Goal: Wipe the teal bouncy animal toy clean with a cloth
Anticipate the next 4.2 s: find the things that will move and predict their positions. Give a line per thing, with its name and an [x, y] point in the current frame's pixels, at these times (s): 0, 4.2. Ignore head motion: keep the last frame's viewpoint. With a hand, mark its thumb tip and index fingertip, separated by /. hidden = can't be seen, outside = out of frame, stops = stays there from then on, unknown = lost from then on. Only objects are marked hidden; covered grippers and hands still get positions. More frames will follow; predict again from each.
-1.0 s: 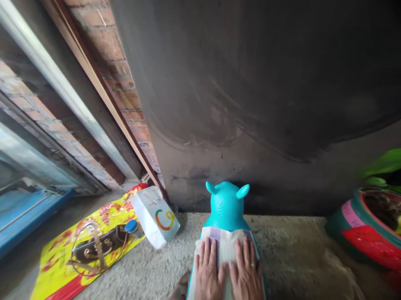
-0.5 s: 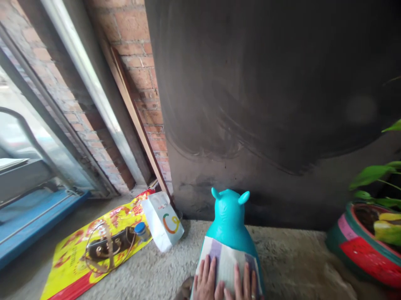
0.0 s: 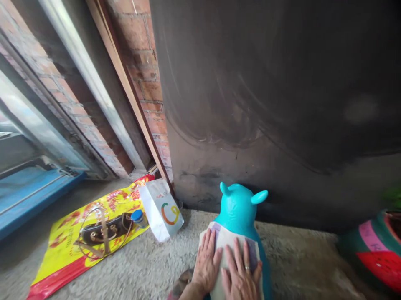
white cloth with purple stripes: [228, 257] [230, 295]
left hand: [218, 250]/[213, 233] [218, 296]/[212, 269]
right hand: [228, 268]/[226, 248] [234, 294]/[248, 277]

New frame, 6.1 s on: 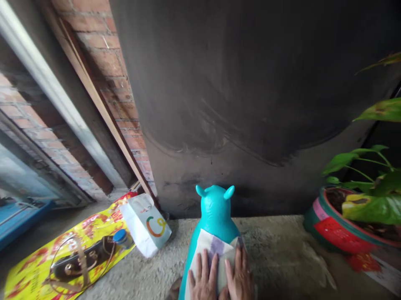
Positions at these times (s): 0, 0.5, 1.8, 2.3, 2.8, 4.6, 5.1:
white cloth with purple stripes: [219, 266] [218, 275] [211, 241] [211, 285] [210, 257] [209, 289] [209, 257]
left hand: [219, 285]/[215, 257] [217, 288]/[210, 260] [205, 235]/[200, 224] [205, 293]/[198, 270] [199, 253]/[194, 242] [197, 298]/[196, 289] [197, 262]/[194, 250]
right hand: [227, 260]/[238, 245] [225, 271]/[238, 255] [210, 250]/[208, 234] unknown

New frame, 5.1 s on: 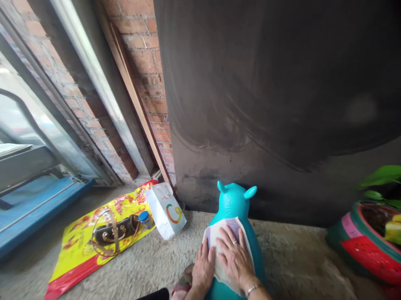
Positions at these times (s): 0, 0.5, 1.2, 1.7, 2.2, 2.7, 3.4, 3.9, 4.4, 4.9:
white cloth with purple stripes: [224, 249] [228, 283] [231, 271] [235, 279] [235, 251] [233, 276] [228, 213] [228, 236] [229, 246] [231, 245]
left hand: [211, 251]/[208, 240] [212, 292]/[207, 270] [221, 270]/[214, 250] [228, 275]/[222, 251] [233, 250]/[226, 229] [232, 291]/[225, 260] [222, 226]/[221, 212] [220, 246]/[217, 231] [226, 249]/[217, 231] [226, 247]/[219, 229]
right hand: [221, 254]/[214, 240] [231, 293]/[241, 276] [235, 264]/[247, 248] [243, 271]/[254, 258] [244, 242]/[244, 232] [245, 284]/[256, 269] [224, 205]/[226, 193] [227, 231]/[234, 218] [233, 236]/[247, 225] [236, 236]/[246, 227]

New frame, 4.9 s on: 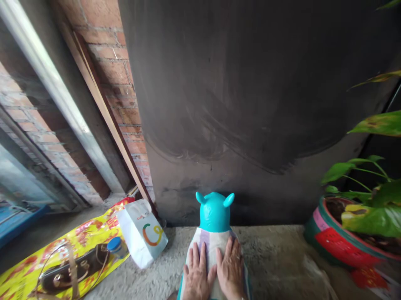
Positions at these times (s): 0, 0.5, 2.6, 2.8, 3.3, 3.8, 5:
white cloth with purple stripes: [215, 262] [218, 293] [208, 219] [209, 218] [208, 252] [211, 264] outside
left hand: [210, 265]/[202, 245] outside/[210, 273] unknown
right hand: [219, 250]/[229, 238] [229, 292]/[236, 274] [204, 206]/[206, 194] [203, 201]/[205, 194] [211, 247]/[215, 232] [218, 252]/[231, 238] [243, 276]/[238, 277]

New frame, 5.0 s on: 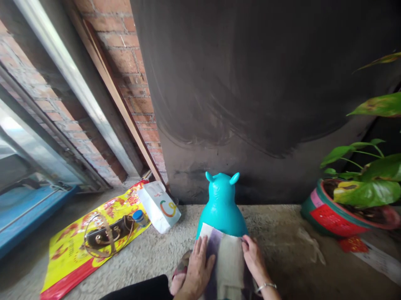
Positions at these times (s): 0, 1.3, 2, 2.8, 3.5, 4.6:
white cloth with purple stripes: [224, 261] [233, 210] [220, 250] [222, 250] [220, 227] [220, 228]
left hand: [208, 257]/[206, 238] [203, 221]/[206, 221] [218, 244]/[210, 229] [215, 246]/[209, 231] [214, 219]/[208, 211] [210, 221]/[205, 215]
right hand: [245, 236]/[241, 239] [257, 218]/[252, 221] [226, 241]/[225, 226] [220, 261]/[223, 243] [217, 230]/[216, 216] [216, 230]/[211, 219]

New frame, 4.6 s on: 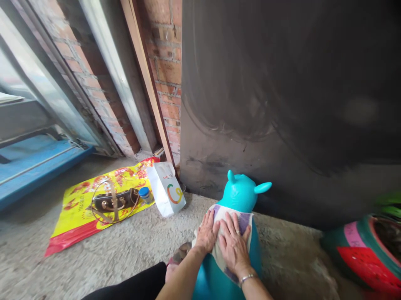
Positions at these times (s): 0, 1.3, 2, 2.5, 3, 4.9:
white cloth with purple stripes: [227, 234] [220, 249] [218, 254] [218, 268] [220, 268] [228, 285]
left hand: [218, 223]/[212, 212] [213, 243]/[206, 230] [209, 244]/[202, 233] [205, 261]/[198, 246] [204, 262]/[199, 246] [232, 283]/[236, 257]
right hand: [223, 236]/[220, 221] [222, 254]/[216, 237] [219, 257]/[211, 242] [214, 284]/[210, 258] [218, 274]/[219, 251] unknown

